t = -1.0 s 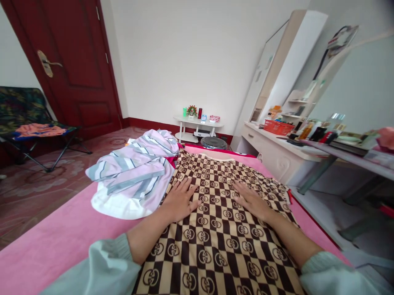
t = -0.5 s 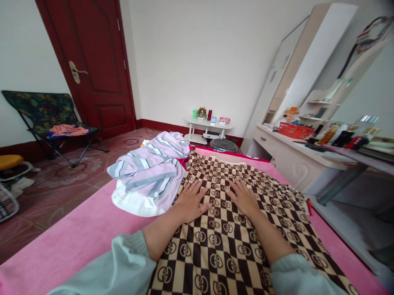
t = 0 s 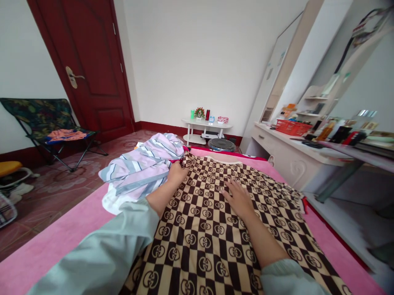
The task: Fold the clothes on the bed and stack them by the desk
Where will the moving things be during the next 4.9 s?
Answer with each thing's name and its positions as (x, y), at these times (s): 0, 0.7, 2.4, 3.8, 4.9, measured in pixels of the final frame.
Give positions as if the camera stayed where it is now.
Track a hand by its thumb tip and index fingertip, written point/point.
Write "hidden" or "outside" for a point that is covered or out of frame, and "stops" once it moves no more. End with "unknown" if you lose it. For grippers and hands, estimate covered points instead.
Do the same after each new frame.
brown checkered and red shirt: (220, 220) (226, 221) (219, 241) (235, 216) (237, 210)
left hand: (187, 169)/(183, 163) (201, 177)/(202, 168) (154, 259)/(145, 259) (223, 206)/(221, 191) unknown
right hand: (223, 190)/(225, 182) (224, 189)/(226, 182) (211, 177)/(214, 186) (239, 177)/(238, 169) (217, 165)/(219, 161)

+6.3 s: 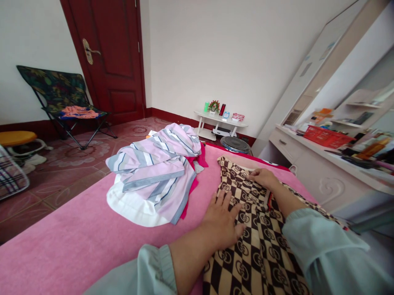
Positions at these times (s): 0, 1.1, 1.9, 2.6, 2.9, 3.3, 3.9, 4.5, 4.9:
brown checkered and red shirt: (255, 225) (288, 273) outside (267, 254) (260, 240) (256, 238) (258, 240) (269, 241) (269, 247)
left hand: (251, 225)/(244, 203) (237, 226)/(242, 203) outside (242, 204)/(249, 195) (242, 182)/(246, 178) (230, 171)/(232, 167) (241, 179)/(244, 175) outside (269, 262)/(262, 225)
right hand: (250, 172)/(254, 174) outside/(258, 285) outside (266, 198)/(263, 192) (261, 202)/(261, 194) (262, 203)/(260, 193) (258, 190)/(261, 187) (262, 191)/(268, 181) (256, 191)/(257, 184)

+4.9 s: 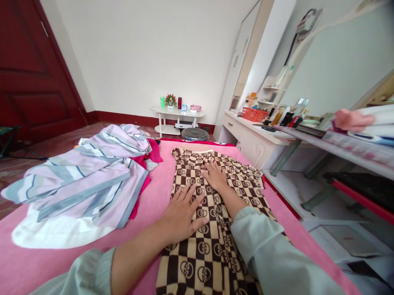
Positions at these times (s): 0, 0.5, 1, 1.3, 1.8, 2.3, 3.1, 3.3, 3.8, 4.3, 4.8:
brown checkered and red shirt: (214, 209) (220, 211) (213, 222) (216, 234) (219, 233) (216, 234) (208, 235) (202, 235) (201, 213) (203, 204) (202, 202)
left hand: (208, 220)/(205, 195) (209, 219)/(207, 196) (197, 204)/(195, 180) (194, 203)/(196, 180) (203, 186)/(204, 181) (207, 192)/(210, 180) (199, 165)/(202, 164) (194, 164)/(198, 163) (190, 179)/(192, 176) (191, 182)/(197, 178) (191, 181)/(194, 175)
right hand: (204, 170)/(206, 164) (256, 178)/(262, 181) unknown

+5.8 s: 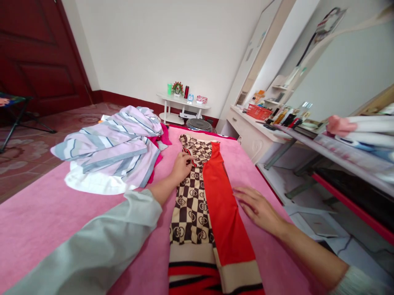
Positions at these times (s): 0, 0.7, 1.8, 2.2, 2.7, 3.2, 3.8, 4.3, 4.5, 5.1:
brown checkered and red shirt: (203, 198) (206, 201) (200, 208) (203, 175) (202, 175) (203, 173) (203, 172) (203, 174) (203, 173) (203, 176)
left hand: (189, 165)/(194, 160) (204, 207)/(220, 203) outside (195, 144)/(191, 137) (189, 155)/(194, 153) (206, 160)/(206, 152) (204, 172)/(202, 163) (185, 193)/(190, 185) (182, 189)/(188, 186) (175, 187)/(183, 187)
right hand: (243, 202)/(232, 195) (255, 240)/(250, 245) (244, 287)/(224, 272) (223, 156)/(226, 151) (219, 162)/(219, 154) (218, 158)/(221, 151) (214, 166)/(219, 160) (224, 205)/(221, 196) (226, 204)/(222, 200) (235, 207)/(231, 209)

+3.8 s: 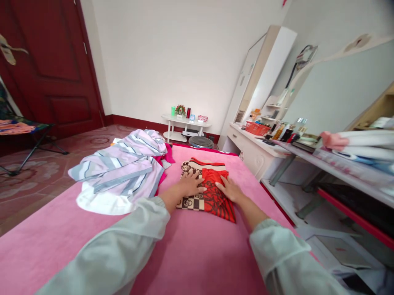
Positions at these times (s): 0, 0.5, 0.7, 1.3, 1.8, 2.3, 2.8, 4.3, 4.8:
brown checkered and red shirt: (206, 188) (205, 191) (205, 190) (206, 193) (205, 194) (204, 192) (203, 193) (196, 184) (197, 171)
left hand: (206, 189)/(205, 180) (188, 211)/(193, 203) (185, 208)/(192, 204) (179, 205)/(186, 205) (208, 223)/(212, 203) (188, 198)/(180, 192) (182, 199)/(180, 199) (181, 196)/(179, 193) (215, 198)/(220, 192)
right hand: (216, 182)/(221, 176) (228, 224)/(225, 214) (230, 223)/(226, 218) (240, 227)/(236, 229) (229, 218)/(228, 217) (230, 215)/(225, 213) (212, 182)/(215, 189) (192, 158)/(194, 156) (219, 152)/(216, 153)

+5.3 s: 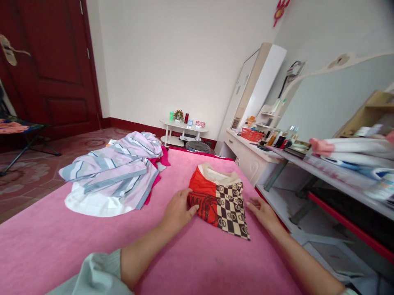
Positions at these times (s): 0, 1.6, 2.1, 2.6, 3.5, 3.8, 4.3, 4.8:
brown checkered and red shirt: (217, 202) (219, 204) (214, 200) (228, 170) (228, 167) stops
left hand: (196, 206)/(194, 193) (207, 198)/(212, 184) (205, 203)/(216, 204) (189, 190)/(195, 189) stops
right hand: (247, 201)/(249, 198) (223, 191)/(224, 185) (210, 187)/(212, 186) (229, 156)/(227, 156) (239, 171)/(241, 169) (226, 173)/(228, 173) (221, 162)/(222, 162) (210, 159)/(216, 155)

